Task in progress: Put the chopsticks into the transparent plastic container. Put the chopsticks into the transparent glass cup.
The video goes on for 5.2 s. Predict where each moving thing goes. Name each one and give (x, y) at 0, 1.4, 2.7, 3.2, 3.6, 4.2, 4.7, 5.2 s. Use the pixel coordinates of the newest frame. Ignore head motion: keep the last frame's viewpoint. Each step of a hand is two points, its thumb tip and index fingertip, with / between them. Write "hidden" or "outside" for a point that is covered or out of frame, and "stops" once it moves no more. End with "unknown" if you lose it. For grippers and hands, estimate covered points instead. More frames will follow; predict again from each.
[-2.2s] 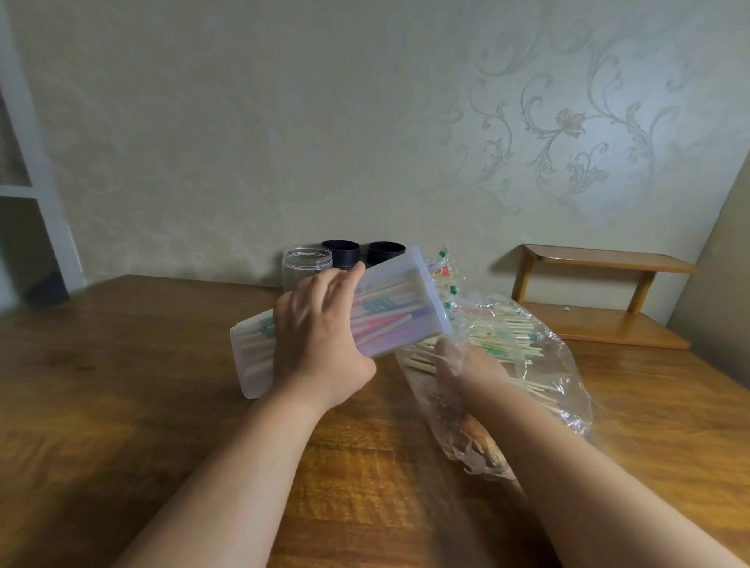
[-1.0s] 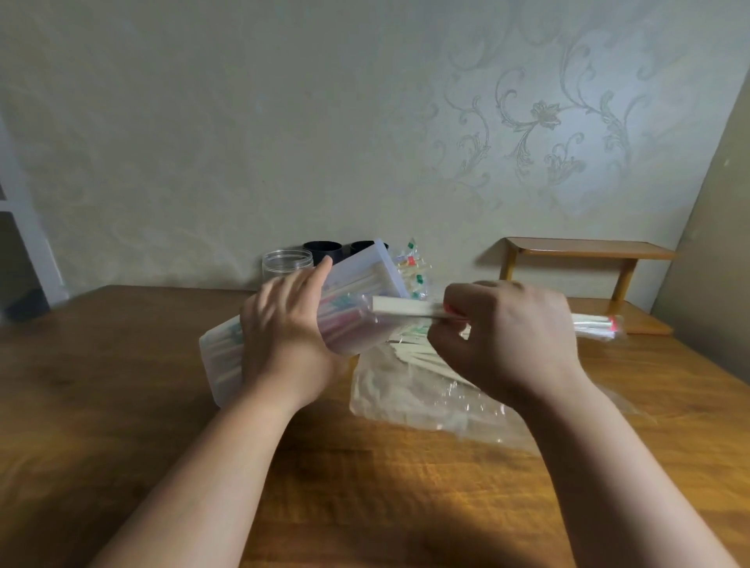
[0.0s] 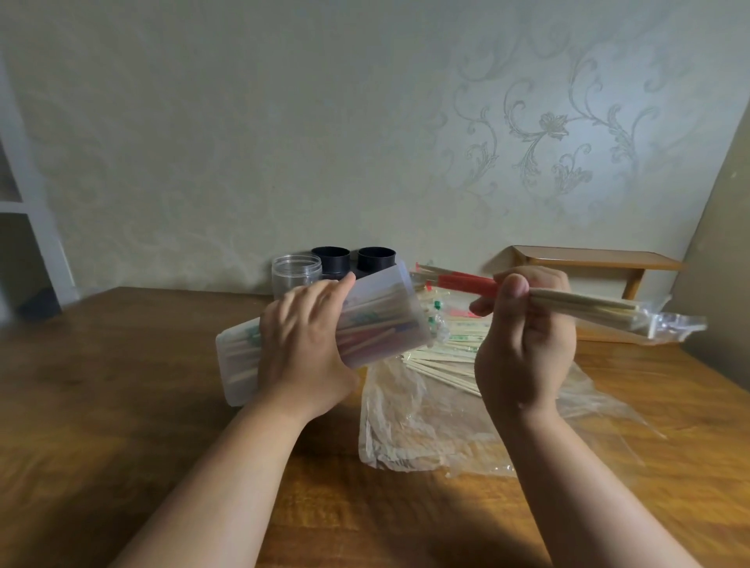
tall translucent plastic container: (325, 334) (336, 338) (275, 312) (231, 304) (211, 288) (212, 287) (264, 287) (296, 283)
clear round cup: (296, 273) (296, 273) (296, 273) (296, 273) (296, 273) (295, 291) (379, 288) (395, 302)
red-wrapped chopstick bundle: (551, 301) (386, 328) hidden hidden hidden hidden hidden hidden
left hand: (346, 361)/(348, 273) (360, 367)/(360, 281) (303, 314)/(213, 264) (263, 305)/(162, 270) (245, 289)/(160, 264) (235, 293)/(163, 268) (289, 296)/(225, 265) (319, 299)/(262, 260)
right hand: (527, 268)/(492, 275) (446, 287)/(432, 267) (411, 329)/(409, 307) (360, 325)/(368, 300) (313, 319)/(335, 260) (317, 283)/(333, 270) (402, 289)/(424, 286) (406, 307)/(427, 302)

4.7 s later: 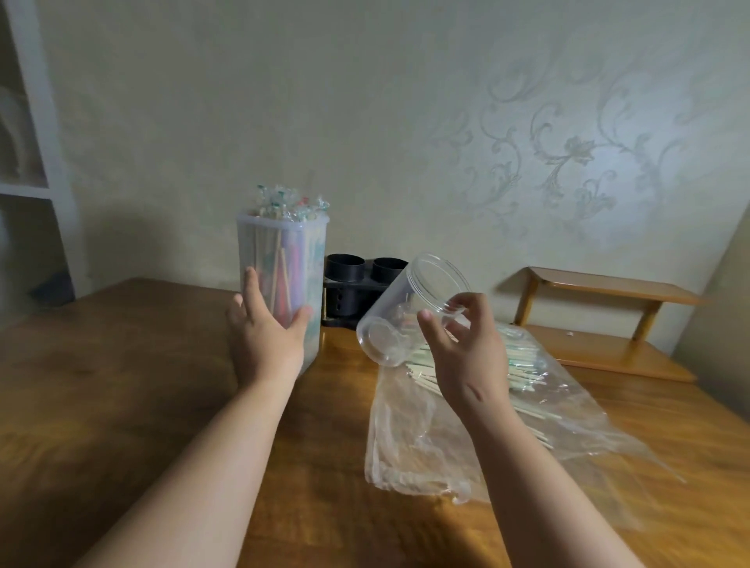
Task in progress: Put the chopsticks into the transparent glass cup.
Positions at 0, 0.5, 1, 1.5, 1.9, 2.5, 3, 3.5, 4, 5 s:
tall translucent plastic container: (282, 293) (312, 290) stops
clear round cup: (409, 310) (420, 325) (429, 334) (393, 334) (381, 323) (395, 335) (394, 337) (394, 337) (392, 338) (381, 337)
bare wooden chopstick bundle: hidden hidden hidden hidden hidden hidden hidden (499, 406) (494, 412) (529, 420)
clear plastic bag of chopsticks: (486, 410) (486, 410) (486, 410) (486, 410) (486, 410) (491, 406) (498, 392) (499, 398) stops
left hand: (305, 303)/(244, 267) (334, 308)/(281, 265) (392, 367)/(378, 285) (394, 371)/(354, 302) (383, 360)/(335, 296) (392, 372)/(348, 305) (396, 372)/(349, 307) (395, 373)/(350, 306) (394, 375)/(350, 306) (383, 372)/(341, 310)
right hand: (421, 307)/(444, 305) (423, 325)/(444, 321) (431, 324)/(454, 317) (407, 346)/(425, 319) (449, 414)/(447, 429) (450, 431)/(457, 442) (464, 410)/(453, 378) (446, 412)/(446, 385) (470, 413)/(458, 415) (465, 407)/(463, 413)

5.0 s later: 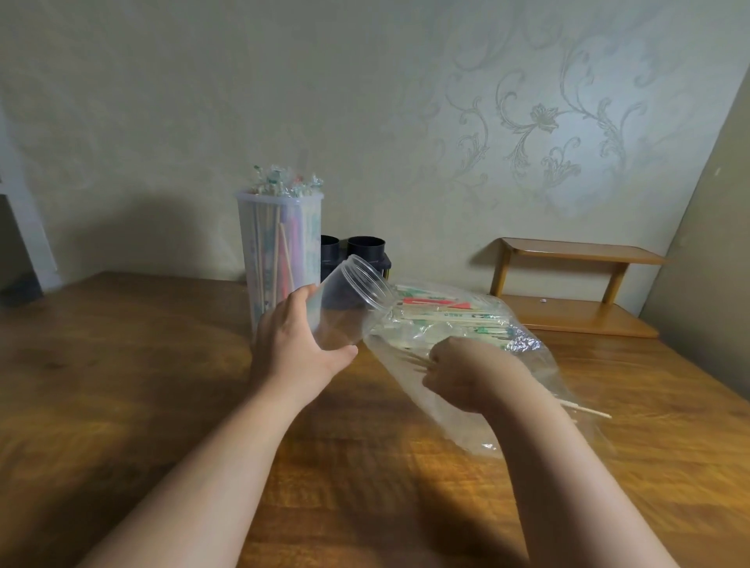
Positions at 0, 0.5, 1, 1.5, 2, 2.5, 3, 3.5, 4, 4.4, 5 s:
bare wooden chopstick bundle: (498, 379) (484, 334) (483, 322) (461, 298) (466, 299) (401, 328) (387, 333) (375, 323) stops
clear plastic bag of chopsticks: (466, 361) (464, 354) (454, 374) (454, 374) (454, 374) (454, 374) (454, 374) (454, 374) (454, 374) (463, 373) (465, 372)
left hand: (356, 344)/(311, 286) (347, 345)/(303, 279) (344, 347)/(306, 274) (338, 352)/(315, 277) (329, 350)/(307, 279) (346, 358)/(327, 281) (345, 358)/(322, 280) (343, 353)/(310, 278) stops
right hand: (438, 372)/(437, 378) (425, 332)/(442, 334) (425, 308)/(449, 320) (471, 262)/(448, 288) (482, 263)/(456, 286) (429, 289)/(425, 301) (438, 286)/(423, 299) (411, 349)/(417, 370) (437, 396)/(443, 422) (440, 395)/(435, 402) (407, 411)/(399, 369)

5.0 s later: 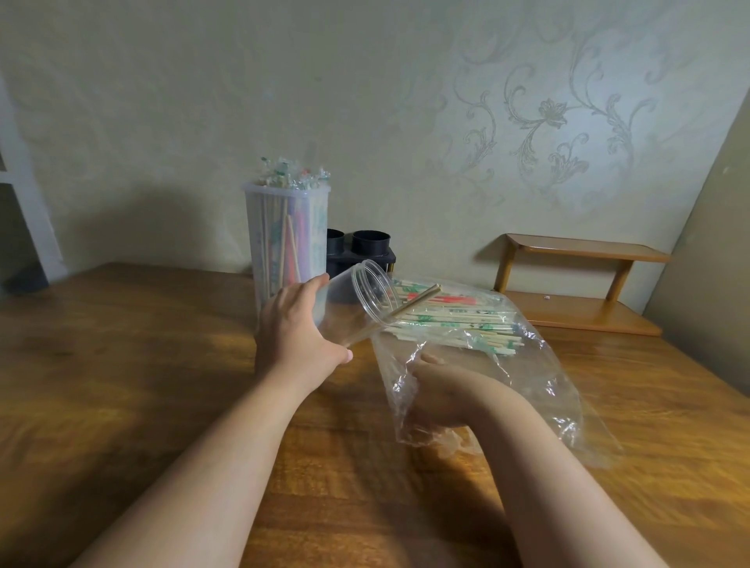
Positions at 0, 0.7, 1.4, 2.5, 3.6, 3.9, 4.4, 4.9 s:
bare wooden chopstick bundle: (382, 321) (379, 308) (389, 305) (393, 314) stops
green-printed wrapped chopstick bundle: hidden hidden hidden hidden hidden (487, 402) (511, 381) (504, 315)
left hand: (352, 350)/(320, 273) (358, 338)/(317, 268) (370, 333)/(327, 265) (370, 342)/(327, 270) (372, 348)/(330, 273) (372, 348)/(329, 275) (372, 345)/(327, 276) (365, 346)/(327, 281)
right hand: (411, 403)/(404, 362) (401, 354)/(427, 320) (402, 339)/(417, 319) (418, 402)/(413, 357) (413, 404)/(416, 396) (412, 395)/(422, 387) (418, 356)/(419, 340) (429, 329)/(448, 338)

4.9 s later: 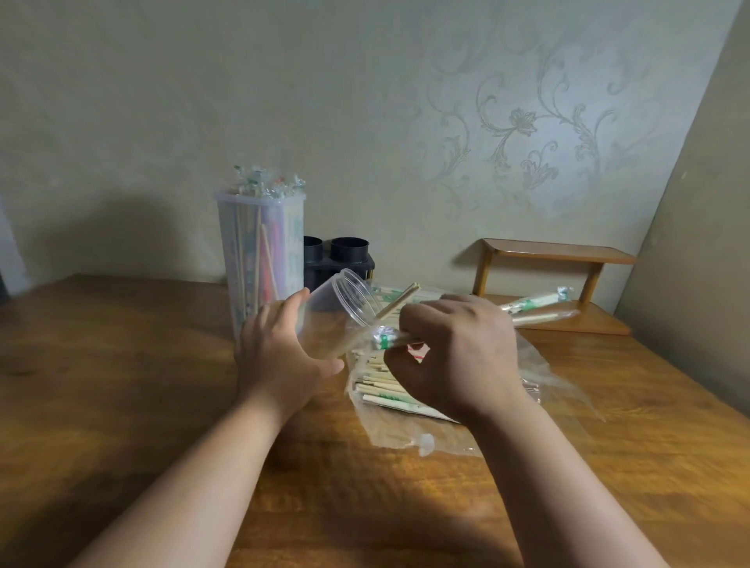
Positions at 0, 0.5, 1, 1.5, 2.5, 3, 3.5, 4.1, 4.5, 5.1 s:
green-printed wrapped chopstick bundle: (475, 321) (450, 295) (448, 297) (426, 314) (375, 325) stops
green-printed wrapped chopstick bundle: hidden hidden hidden hidden hidden hidden hidden (459, 399) (483, 392) (461, 329)
right hand: (402, 337)/(421, 346) (433, 280)/(439, 283) (481, 268)/(453, 278) (451, 275)/(447, 290) (467, 277)/(463, 281) (411, 366)/(412, 394) (411, 405)/(400, 387) (414, 398)/(409, 396) (387, 373)/(398, 378) (404, 344)/(419, 350)

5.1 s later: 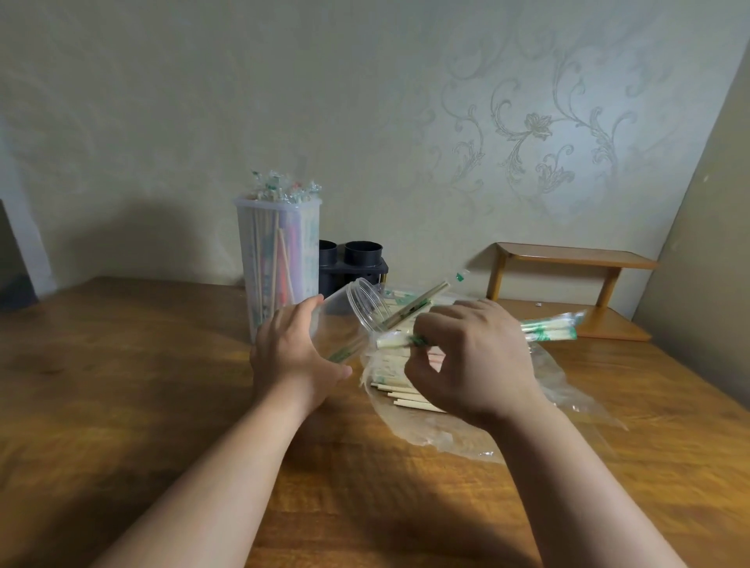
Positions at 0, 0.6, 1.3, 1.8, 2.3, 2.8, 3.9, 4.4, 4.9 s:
green-printed wrapped chopstick bundle: (478, 334) (473, 288) (415, 330) (400, 336) (384, 334) (376, 330) (381, 332) (382, 331) (376, 326)
pale wrapped chopstick bundle: hidden hidden hidden hidden hidden hidden hidden (470, 377) (483, 363)
right hand: (421, 348)/(436, 354) (454, 291)/(452, 276) (480, 295)/(477, 292) (457, 299)/(449, 293) (467, 306)/(454, 327) (440, 353)/(436, 369) (435, 396)/(431, 401) (438, 373)/(427, 381) (404, 361)/(439, 367)

